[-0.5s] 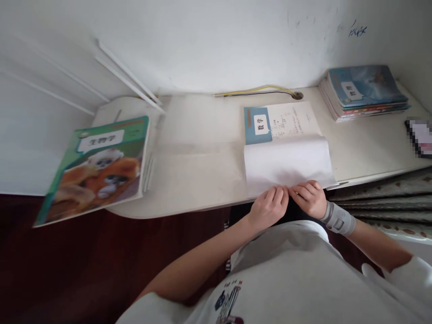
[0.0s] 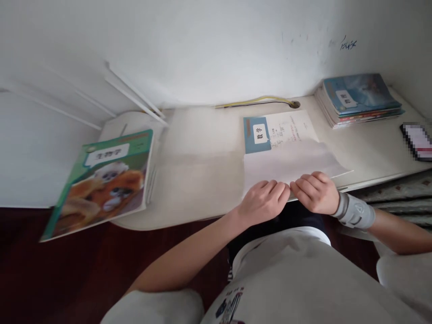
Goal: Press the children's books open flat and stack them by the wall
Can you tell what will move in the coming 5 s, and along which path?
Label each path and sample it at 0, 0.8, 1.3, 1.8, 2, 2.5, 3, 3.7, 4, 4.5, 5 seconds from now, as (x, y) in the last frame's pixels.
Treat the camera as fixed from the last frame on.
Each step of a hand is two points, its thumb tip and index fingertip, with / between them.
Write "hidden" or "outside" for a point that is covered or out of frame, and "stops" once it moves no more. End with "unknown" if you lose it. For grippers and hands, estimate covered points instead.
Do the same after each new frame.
blue math textbook with city photo cover: (285, 148) (279, 127) (277, 127) (278, 135) (278, 136) (278, 138) (278, 139) (278, 135) stops
left hand: (284, 190)/(281, 195) (262, 146)/(241, 153) (255, 97)/(239, 109) (260, 111)/(250, 120) (264, 112)/(261, 118) (256, 116)/(258, 119) (246, 121)/(245, 125) (267, 125)/(264, 119) (270, 123)/(263, 117) (249, 124)/(249, 125) (245, 116)/(245, 120)
right hand: (294, 190)/(292, 188) (329, 144)/(348, 145) (302, 93)/(319, 102) (271, 112)/(271, 117) (270, 114)/(271, 119) (271, 115)/(271, 119) (291, 111)/(294, 115) (273, 125)/(272, 119) (283, 123)/(283, 116) (300, 122)/(301, 114) (300, 123)/(301, 115)

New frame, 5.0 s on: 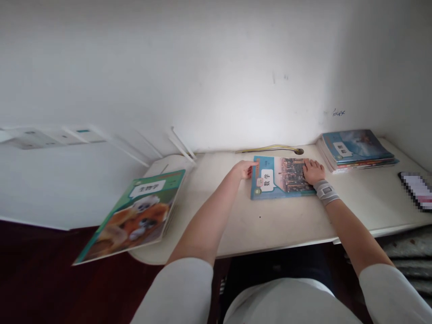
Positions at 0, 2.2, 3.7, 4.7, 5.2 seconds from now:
blue math textbook with city photo cover: (283, 176) (352, 144) (347, 145) stops
green biology textbook with monkey cover: (136, 213) (136, 213) (136, 213) (136, 213) (129, 218)
clear plastic book cover: hidden hidden (265, 183) (263, 207) (266, 201)
right hand: (304, 167)/(305, 160) (374, 142)/(379, 139) (282, 200)/(292, 169) (288, 215)/(285, 199) (300, 211)/(299, 195)

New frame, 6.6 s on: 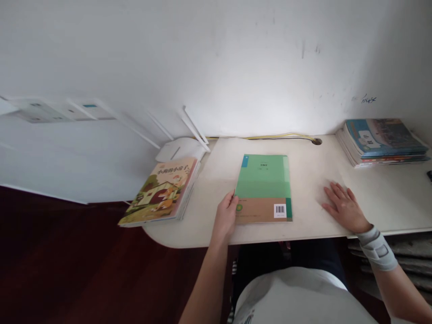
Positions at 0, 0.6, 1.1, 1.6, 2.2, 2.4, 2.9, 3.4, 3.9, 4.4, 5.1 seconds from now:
green biology textbook with monkey cover: (264, 187) (265, 187) (265, 186) (266, 183) (280, 186) (279, 186) (281, 185) (283, 188) (285, 190) (283, 188) (281, 188)
left hand: (239, 196)/(242, 190) (247, 206)/(236, 198) (242, 204)/(239, 201) (239, 200)/(242, 201) (305, 207)/(317, 196) (304, 208)/(314, 199) (309, 207)/(316, 199) (313, 213)/(321, 210) (318, 216)/(325, 212) (320, 169)/(321, 169) (316, 155)/(316, 157)
right hand: (325, 204)/(325, 189) (326, 204)/(326, 189) (326, 204)/(327, 189) (326, 204)/(326, 189) (332, 204)/(331, 186) (333, 202)/(331, 187) (338, 198)/(336, 183) (339, 199)/(336, 184) (336, 198)/(336, 184) (326, 203)/(329, 189) (325, 203)/(328, 191)

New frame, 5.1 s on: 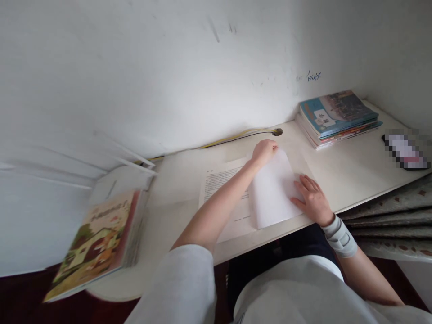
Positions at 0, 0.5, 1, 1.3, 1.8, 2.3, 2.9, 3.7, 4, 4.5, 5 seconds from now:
left hand: (276, 148)/(278, 150) (279, 149)/(274, 154) (278, 149)/(274, 153) (273, 152)/(272, 152) (276, 151)/(276, 152) (278, 146)/(279, 145) (277, 224)/(280, 208) (282, 221)/(285, 208) (282, 221)/(285, 210) (287, 219)/(304, 204) (287, 215)/(305, 201)
right hand: (293, 197)/(295, 183) (293, 197)/(294, 184) (293, 198)/(293, 184) (293, 197)/(293, 184) (293, 198)/(289, 188) (297, 195)/(292, 189) (301, 193)/(296, 186) (279, 156)/(279, 152) (286, 153)/(285, 150) (305, 190)/(304, 191) (303, 191)/(300, 186)

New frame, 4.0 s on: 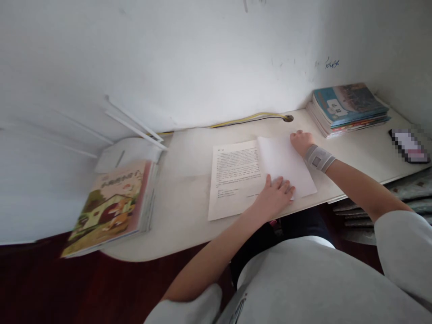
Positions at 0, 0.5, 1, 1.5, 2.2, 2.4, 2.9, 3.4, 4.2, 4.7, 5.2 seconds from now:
green biology textbook with monkey cover: (261, 175) (262, 174) (262, 173) (261, 173) (266, 173) (267, 173) (265, 175) (273, 170) (275, 167) (276, 169) (269, 175)
clear plastic book cover: (265, 176) (265, 175) (266, 174) (266, 174) (270, 175) (270, 174) (274, 172) stops
left hand: (291, 200)/(294, 190) (295, 198)/(312, 185) (296, 194)/(313, 182) (297, 191)/(314, 187) (304, 193)/(308, 189) (309, 196)/(313, 191) (216, 187)/(207, 177) (215, 188)/(205, 178) (227, 188)/(233, 177) (236, 176)/(233, 164) (218, 192)/(221, 184)
right hand: (297, 138)/(295, 136) (314, 173)/(312, 174) (313, 174)/(309, 170) (316, 176)/(312, 166) (317, 173)/(313, 165) (317, 172)/(313, 166) (274, 189)/(270, 177) (276, 167)/(274, 163) (277, 170)/(275, 160) (278, 169)/(275, 160) (271, 170)/(268, 163)

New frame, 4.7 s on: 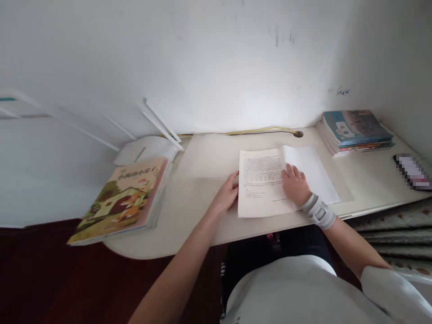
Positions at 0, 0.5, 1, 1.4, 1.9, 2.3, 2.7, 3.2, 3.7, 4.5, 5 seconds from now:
green biology textbook with monkey cover: (284, 180) (278, 186) (279, 185) (279, 184) (283, 183) (279, 185) (281, 184) stops
left hand: (247, 183)/(244, 171) (227, 197)/(230, 189) (273, 156)/(275, 152) (293, 149)/(292, 150) (241, 174)/(243, 165) (232, 205)/(231, 194) (231, 208)/(233, 196) (241, 199)/(239, 185) unknown
right hand: (286, 180)/(283, 172) (280, 181)/(277, 174) (321, 174)/(322, 164) (318, 179)/(318, 167) (314, 177)/(313, 167) (283, 182)/(279, 173) (284, 176)/(280, 168) (283, 183)/(282, 169) (286, 181)/(283, 169) (282, 168)/(281, 159) (282, 163)/(286, 153)

